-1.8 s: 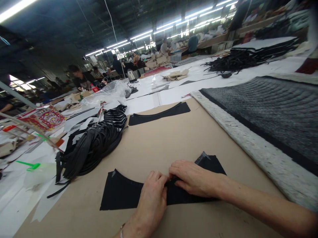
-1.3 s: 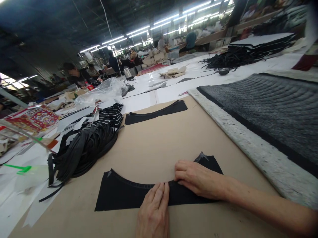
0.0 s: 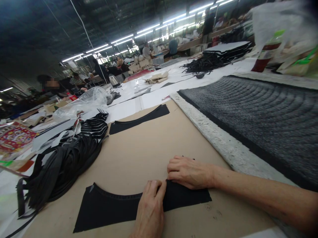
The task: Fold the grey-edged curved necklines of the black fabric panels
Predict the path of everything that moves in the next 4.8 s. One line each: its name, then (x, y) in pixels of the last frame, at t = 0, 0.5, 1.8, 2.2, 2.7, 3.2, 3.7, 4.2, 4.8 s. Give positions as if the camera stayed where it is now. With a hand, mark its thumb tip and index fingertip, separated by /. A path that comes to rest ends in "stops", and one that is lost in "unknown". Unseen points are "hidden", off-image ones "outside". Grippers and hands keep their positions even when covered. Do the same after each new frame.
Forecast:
left hand: (156, 196)/(167, 182) (163, 184)/(169, 178) (170, 189)/(177, 172) (170, 187)/(178, 169) (173, 185)/(180, 169) (175, 187)/(180, 172) (174, 187)/(177, 171) (176, 188)/(178, 172) (175, 192)/(175, 175)
right hand: (174, 180)/(176, 182) (177, 176)/(171, 175) (183, 169)/(182, 170) (187, 166)/(182, 167) (188, 163)/(183, 164) (190, 178)/(174, 167) (201, 173)/(178, 160) (206, 169)/(181, 154) (197, 177)/(175, 166)

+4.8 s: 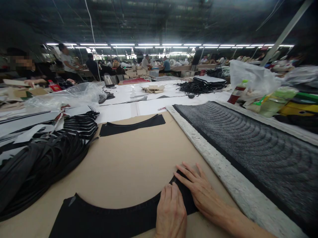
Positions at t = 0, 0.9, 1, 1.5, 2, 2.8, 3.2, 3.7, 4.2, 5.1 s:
black fabric panel with curved grey edge: (138, 219) (131, 225) (134, 223) (136, 220) (119, 228) (112, 223) (113, 224) (110, 231) (114, 228) (120, 222)
left hand: (174, 201)/(175, 184) (166, 196)/(174, 186) (166, 190)/(175, 182) (170, 194)/(172, 186) (82, 229)/(99, 213) (94, 237)/(113, 207) outside/(116, 210) outside/(108, 214) (65, 224)/(85, 206) (58, 225)/(81, 203)
right hand: (194, 187)/(175, 175) (191, 180)/(176, 172) (193, 183)/(176, 174) (190, 189)/(173, 177) (165, 196)/(150, 190) (144, 203)/(127, 197) (146, 214)/(126, 209) (147, 214)/(123, 211) (110, 219)/(88, 216) (106, 220)/(88, 212)

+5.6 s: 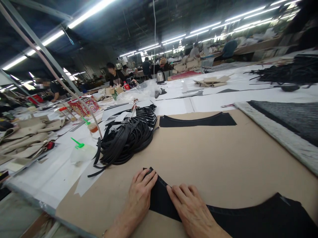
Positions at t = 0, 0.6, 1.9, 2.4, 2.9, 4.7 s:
black fabric panel with curved grey edge: (221, 221) (211, 219) (193, 119) (222, 116) stops
left hand: (148, 183)/(159, 175) (148, 181)/(144, 174) (164, 116)/(162, 112) unknown
right hand: (181, 205)/(168, 187) (203, 208)/(192, 186) (204, 116)/(201, 115) (313, 181)/(294, 171) unknown

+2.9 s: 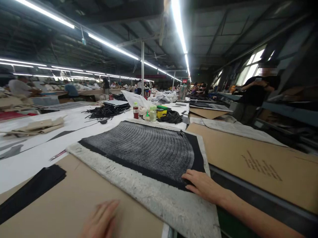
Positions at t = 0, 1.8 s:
black fabric panel with curved grey edge: (197, 157) outside
left hand: (123, 216)/(130, 203) (187, 195)/(190, 187)
right hand: (189, 185)/(184, 181) (287, 105)/(279, 108)

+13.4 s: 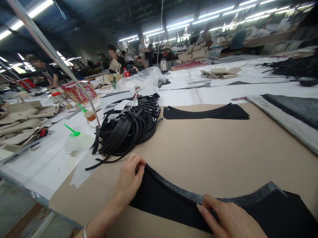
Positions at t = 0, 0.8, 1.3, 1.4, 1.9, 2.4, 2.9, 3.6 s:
narrow black strip: (199, 207) (206, 208) (205, 206) (206, 207) (204, 205) (206, 206) (222, 209) (215, 209)
left hand: (143, 166)/(145, 169) (143, 187)/(162, 185) (146, 192)/(165, 188) (147, 194)/(165, 188) (151, 194)/(175, 193) (196, 223)/(206, 209) (202, 222)/(216, 210) (197, 220)/(218, 213)
right hand: (203, 204)/(207, 220) (204, 204)/(210, 220) (205, 201)/(210, 217) (206, 202)/(210, 217) (206, 201)/(207, 211) (211, 204)/(215, 213) (264, 219)/outside (267, 224)/outside

